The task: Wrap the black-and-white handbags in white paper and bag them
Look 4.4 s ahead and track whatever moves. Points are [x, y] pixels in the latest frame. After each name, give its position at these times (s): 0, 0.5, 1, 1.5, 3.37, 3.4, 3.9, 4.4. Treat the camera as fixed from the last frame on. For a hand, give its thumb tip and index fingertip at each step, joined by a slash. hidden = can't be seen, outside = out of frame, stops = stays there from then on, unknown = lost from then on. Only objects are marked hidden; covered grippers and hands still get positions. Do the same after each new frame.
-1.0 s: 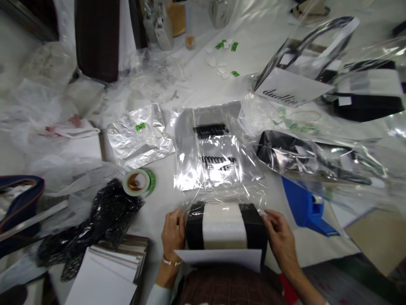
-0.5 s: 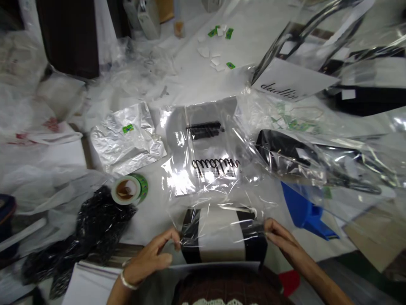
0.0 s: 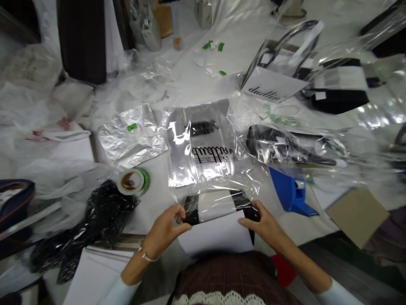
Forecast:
black-and-white handbag: [219, 212] [215, 194] [219, 201] [210, 200] [225, 186] [221, 181] [229, 171] [269, 111]
white paper sheet: [216, 236] [219, 231] [223, 231] [215, 226] [240, 223] [235, 222] [262, 240] [261, 253]
brown-backed white card sheet: hidden hidden hidden hidden [233, 276] [237, 275] outside outside
clear printed plastic bag: [214, 163] [214, 151] [222, 172] [209, 181] [227, 189] [224, 183] [230, 167] [263, 112]
left hand: [187, 223]/[183, 220] [192, 210]/[190, 216] [192, 229]/[192, 233] [183, 233]/[187, 223] [182, 278]/[187, 272] [176, 277]/[181, 270] [174, 275]/[177, 243] [191, 302]/[195, 228]
right hand: [239, 218]/[244, 209] [248, 204]/[256, 214] [259, 229]/[250, 227] [247, 211]/[244, 202] [296, 259]/[285, 256] [304, 259]/[296, 256] [405, 267]/[399, 257] outside/[387, 241]

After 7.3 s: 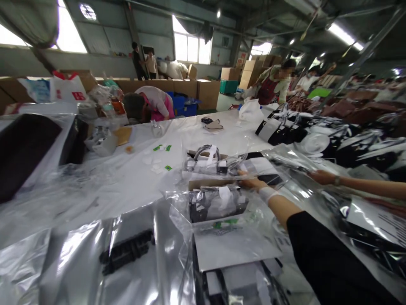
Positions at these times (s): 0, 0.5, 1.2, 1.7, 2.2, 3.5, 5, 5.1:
black-and-white handbag: [261, 169] [273, 168] hidden hidden outside hidden outside outside
right hand: [237, 181]/[237, 177] [268, 157]/[269, 160] unknown

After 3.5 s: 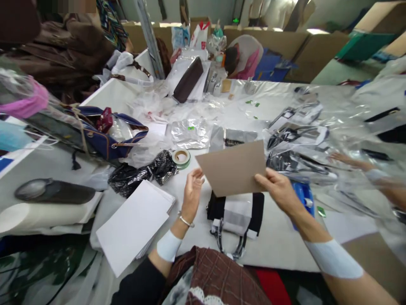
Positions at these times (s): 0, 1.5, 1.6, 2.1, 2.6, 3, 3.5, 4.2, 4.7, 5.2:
black-and-white handbag: [236, 212] [238, 214] [237, 211] [235, 199] stops
brown-backed white card sheet: [232, 169] [227, 183] [226, 183] [229, 183] [232, 183] stops
white paper sheet: [132, 227] [132, 227] [132, 227] [135, 226] [178, 212] [240, 214] [239, 207] [239, 199] stops
clear printed plastic bag: [236, 140] [236, 140] [236, 140] [236, 140] [236, 140] [236, 140] [236, 140] [238, 144] [240, 147] [242, 141]
left hand: [200, 179]/[199, 171] [221, 192]/[219, 181] [213, 194]/[210, 180] [158, 237]/[155, 223] [194, 234]/[198, 230] [239, 231]/[244, 218] [234, 228]/[238, 212] [220, 172]/[219, 168] [220, 168]/[217, 169] [223, 156]/[220, 156]
right hand: [255, 176]/[250, 172] [235, 185]/[237, 190] [239, 182]/[239, 186] [186, 208]/[182, 208] [201, 197]/[196, 197] [257, 211]/[257, 213] [248, 193]/[252, 179] [257, 167]/[259, 161] [271, 162]/[268, 159] [233, 165]/[229, 156]

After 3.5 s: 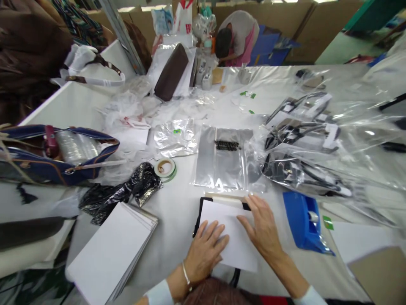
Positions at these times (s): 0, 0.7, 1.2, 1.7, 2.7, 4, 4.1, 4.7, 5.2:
white paper sheet: [228, 236] [228, 225] stops
clear printed plastic bag: [226, 159] [226, 158] [230, 160] [230, 157] [228, 159] [229, 156] [230, 156] [228, 162] [230, 168]
left hand: [224, 258]/[229, 238] [212, 181]/[211, 176] [211, 177]/[208, 178] [212, 165]/[210, 165] [224, 180]/[222, 179] [191, 160]/[191, 162] [195, 164]/[193, 167] [206, 181]/[206, 190] [205, 187]/[204, 191]
right hand: [239, 215]/[245, 197] [253, 175]/[256, 167] [270, 166]/[266, 161] [224, 176]/[219, 164] [231, 181]/[233, 180] [264, 169]/[265, 167] [262, 170]/[264, 170] [246, 192]/[251, 194] [252, 202]/[253, 207]

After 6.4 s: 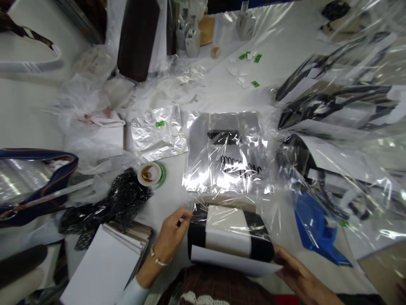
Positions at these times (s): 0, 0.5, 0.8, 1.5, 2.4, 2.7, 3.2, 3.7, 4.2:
black-and-white handbag: [230, 233] [233, 285] hidden [225, 276] hidden hidden hidden hidden hidden
white paper sheet: [233, 262] outside outside [224, 294] hidden hidden hidden hidden hidden
clear printed plastic bag: [235, 172] [236, 174] [234, 169] [232, 195] [225, 266] outside outside outside outside
left hand: [190, 216]/[192, 219] [201, 224]/[199, 214] [201, 206]/[196, 211] [186, 230]/[189, 224] [180, 300]/[181, 304] outside outside/[158, 280] outside/[175, 304] outside/[170, 281]
right hand: [280, 266]/[267, 254] [254, 233]/[256, 224] [258, 218]/[267, 227] [259, 241]/[260, 228] outside outside outside outside outside/[243, 283]

